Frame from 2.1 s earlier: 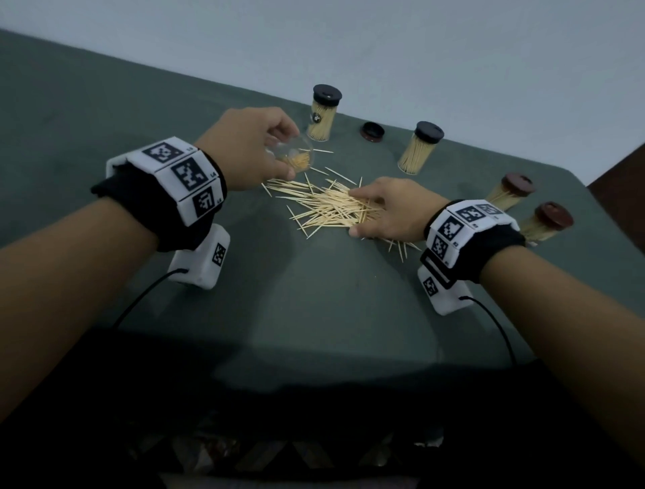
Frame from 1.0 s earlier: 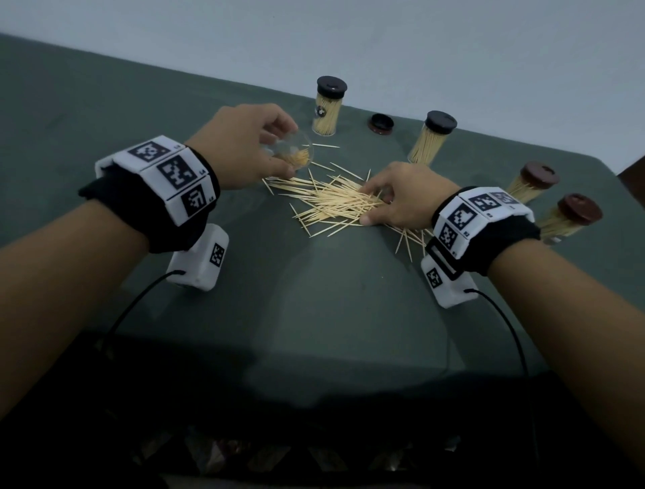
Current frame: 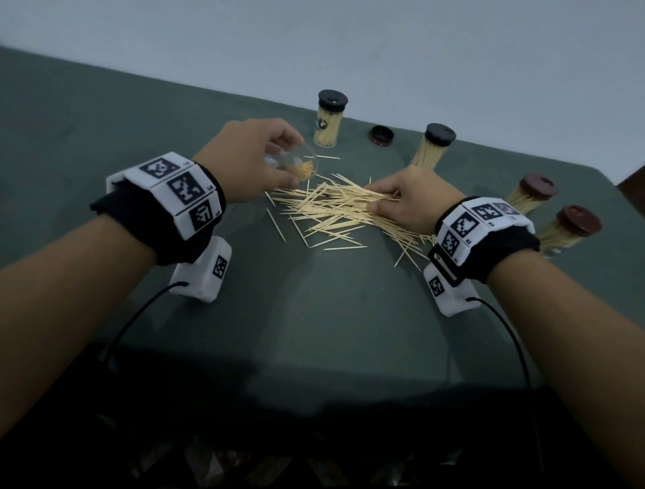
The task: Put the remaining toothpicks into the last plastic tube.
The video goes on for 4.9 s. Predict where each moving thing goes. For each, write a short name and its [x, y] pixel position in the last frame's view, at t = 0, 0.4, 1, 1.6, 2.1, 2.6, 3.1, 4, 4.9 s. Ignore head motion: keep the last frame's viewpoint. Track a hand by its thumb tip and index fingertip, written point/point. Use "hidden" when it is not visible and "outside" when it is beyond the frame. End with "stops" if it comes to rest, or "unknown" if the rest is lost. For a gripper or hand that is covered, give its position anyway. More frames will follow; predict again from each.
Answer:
clear plastic tube without lid: [292, 165] [288, 165] [281, 167] [300, 174] [306, 175] [307, 175] [311, 173] [318, 175] [293, 164]
pile of loose toothpicks: [335, 207] [334, 211] [334, 211] [334, 211] [334, 211] [334, 211] [334, 211] [334, 211] [309, 202]
bunch of toothpicks: hidden [360, 187] [345, 157] [332, 168] [322, 173] [330, 171] [318, 167] hidden hidden
left hand: [301, 184]/[301, 146] [297, 183]/[299, 143] [289, 180]/[292, 143] [314, 194]/[323, 155] [324, 193]/[325, 155] [326, 191]/[325, 156] [324, 186]/[321, 153] [330, 189]/[330, 154] [303, 176]/[297, 145]
right hand: [369, 205]/[359, 190] [371, 196]/[363, 185] [357, 165]/[347, 152] [338, 173]/[329, 157] [327, 176]/[321, 159] [334, 173]/[325, 156] [337, 152]/[327, 146] [348, 150]/[345, 151] [334, 213]/[324, 192]

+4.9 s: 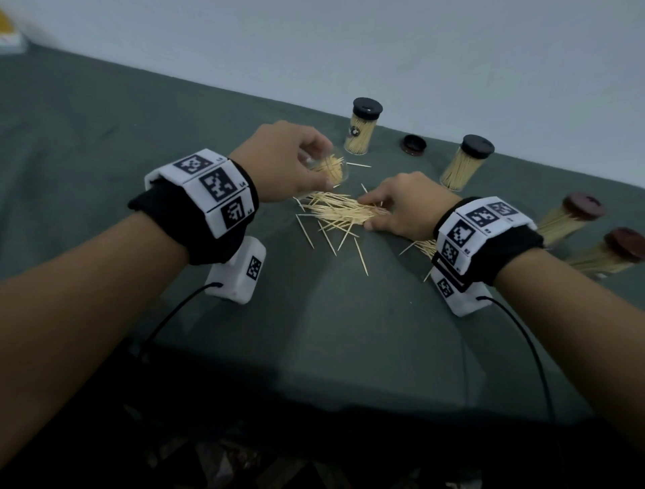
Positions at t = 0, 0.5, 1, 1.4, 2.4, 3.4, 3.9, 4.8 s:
clear plastic tube without lid: [326, 171] [320, 171] [310, 169] [298, 173] [328, 173] [329, 175] [331, 177] [340, 182]
pile of loose toothpicks: [341, 210] [343, 207] [358, 215] stops
bunch of toothpicks: hidden hidden [362, 191] [363, 178] [343, 175] [339, 175] [344, 174] [344, 177]
left hand: [336, 184]/[331, 153] [332, 184]/[327, 152] [321, 186]/[321, 147] [307, 186]/[310, 148] [343, 190]/[341, 152] [347, 191]/[342, 156] [347, 190]/[343, 159] [352, 194]/[352, 164]
right hand: [363, 222]/[354, 200] [374, 209]/[360, 201] [388, 197]/[372, 188] [383, 184]/[373, 174] [356, 182]/[345, 167] [354, 179]/[344, 161] [358, 177]/[347, 160] [370, 178]/[347, 171]

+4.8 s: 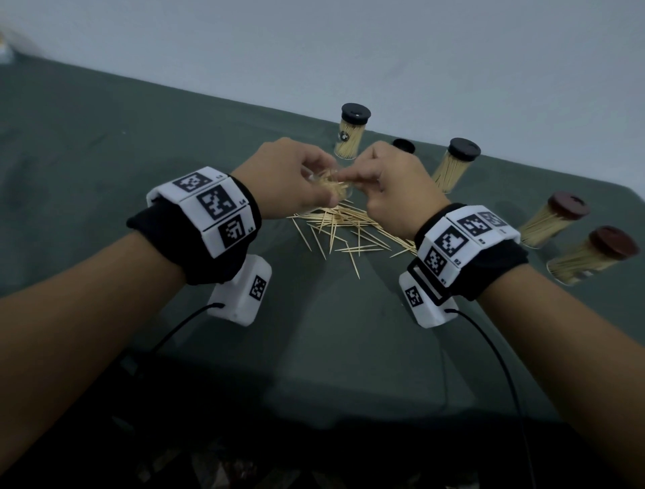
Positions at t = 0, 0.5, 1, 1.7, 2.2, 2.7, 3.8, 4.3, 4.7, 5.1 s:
clear plastic tube without lid: [330, 187] [333, 188] [356, 202] [359, 211] [356, 208] [347, 205] [335, 189] stops
pile of loose toothpicks: [345, 222] [345, 222] [345, 222] [399, 239] [395, 239] [382, 231] [350, 228] [349, 221] [359, 224] [359, 224]
left hand: [341, 198]/[341, 169] [347, 201]/[346, 168] [367, 220]/[368, 179] [367, 227]/[370, 188] [367, 222]/[370, 185] [360, 219]/[361, 183] [348, 202]/[347, 167] stops
right hand: [359, 182]/[336, 175] [351, 181]/[344, 162] [379, 174]/[386, 167] [459, 237]/[428, 235] [435, 277]/[436, 253] [449, 234]/[429, 218] [365, 226]/[382, 229] [384, 238]/[395, 239] [392, 256]/[397, 211] [428, 261]/[419, 218]

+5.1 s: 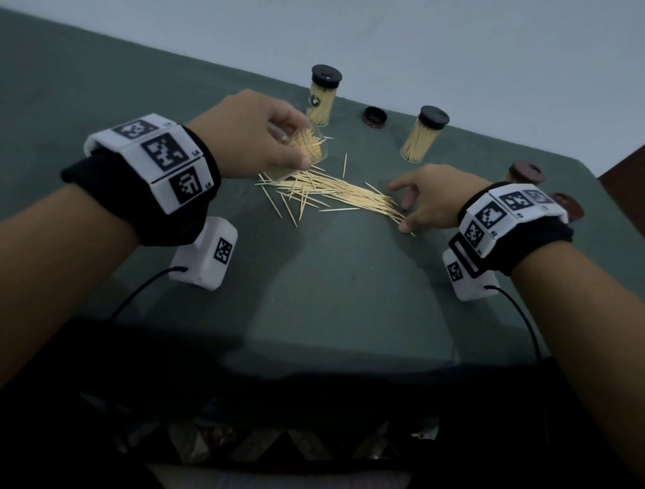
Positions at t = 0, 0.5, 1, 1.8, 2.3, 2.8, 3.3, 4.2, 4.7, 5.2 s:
clear plastic tube without lid: [302, 149] [303, 150] [300, 149] [278, 139] [276, 149] [290, 155] [290, 155] [299, 156] [299, 153] [297, 147]
pile of loose toothpicks: [331, 191] [332, 191] [317, 187] [317, 183] [318, 189] stops
bunch of toothpicks: hidden hidden hidden hidden [330, 162] [309, 155] [316, 150] [318, 150] [323, 141] [316, 137]
left hand: [316, 162]/[314, 126] [315, 164]/[313, 128] [314, 162]/[310, 129] [288, 156]/[285, 117] [280, 164]/[288, 125] [305, 171]/[301, 133] [308, 172]/[303, 136] [314, 170]/[308, 137] [314, 164]/[307, 133] [312, 154]/[306, 122]
right hand: [397, 227]/[390, 186] [380, 216]/[368, 187] [354, 198]/[346, 186] [362, 182]/[358, 183] [343, 168]/[334, 167] [329, 159]/[319, 161] [326, 158]/[312, 114] [323, 154]/[313, 139] [327, 145]/[320, 121] [334, 138]/[320, 128]

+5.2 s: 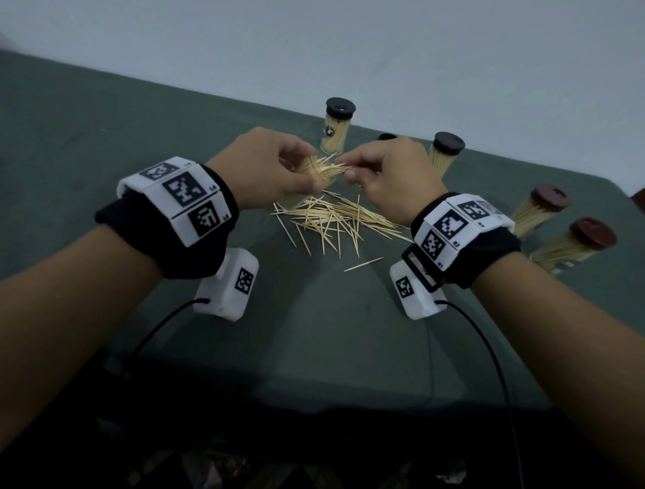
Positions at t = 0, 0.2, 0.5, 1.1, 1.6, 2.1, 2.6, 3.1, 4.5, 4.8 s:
clear plastic tube without lid: [310, 178] [313, 189] [308, 180] [312, 170] [313, 168] [282, 145] [271, 133] [266, 137] [275, 144] [281, 154]
pile of loose toothpicks: [337, 216] [337, 216] [337, 216] [337, 216] [337, 216] [337, 216] [337, 216] [315, 222] [336, 228] [342, 226]
left hand: [325, 186]/[320, 154] [333, 199]/[333, 169] [324, 180]/[319, 155] [322, 183]/[321, 149] [321, 182]/[320, 147] [291, 158]/[288, 123] [279, 139]/[272, 107] [277, 145]/[267, 113] [283, 154]/[275, 119] [291, 165]/[286, 130]
right hand: [347, 169]/[334, 160] [339, 169]/[329, 159] [356, 187]/[316, 152] [370, 173]/[328, 165] [374, 169]/[324, 143] [356, 135]/[323, 123] [329, 170]/[327, 157] [265, 214]/[288, 195] [336, 201]/[326, 201] [347, 194]/[357, 192]

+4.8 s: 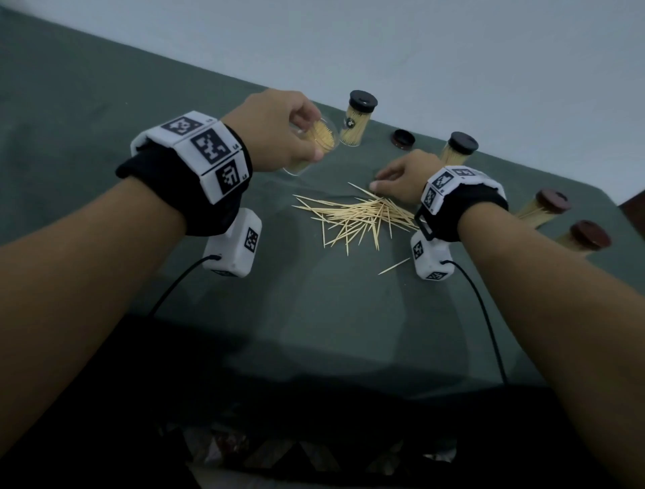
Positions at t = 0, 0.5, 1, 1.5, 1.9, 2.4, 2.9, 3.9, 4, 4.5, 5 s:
clear plastic tube without lid: [314, 141] [316, 147] [321, 153] [322, 158] [322, 162] [322, 163] [322, 162] [321, 150] [315, 147] [303, 157] [328, 174]
pile of loose toothpicks: [361, 215] [359, 215] [357, 216] [357, 216] [356, 217] [349, 216] [348, 215] [330, 209] [328, 206] [359, 207] [359, 207]
bunch of toothpicks: hidden hidden hidden hidden hidden hidden hidden [339, 208] [337, 205] [365, 183] [340, 171]
left hand: [324, 152]/[320, 118] [326, 156]/[323, 123] [329, 164]/[326, 132] [333, 168]/[329, 135] [332, 175]/[329, 141] [332, 174]/[328, 142] [333, 172]/[330, 140] [328, 161]/[330, 129] [323, 159]/[324, 127] [306, 173]/[313, 140] [337, 188]/[343, 156]
right hand: [367, 185]/[375, 183] [381, 194]/[365, 200] [396, 194]/[378, 189] [398, 267]/[397, 256] [395, 237]/[402, 220] [372, 225]/[366, 198] [357, 232]/[344, 191] [350, 212]/[334, 200] [349, 208]/[332, 200] [376, 188]/[365, 180] [351, 177]/[339, 168]

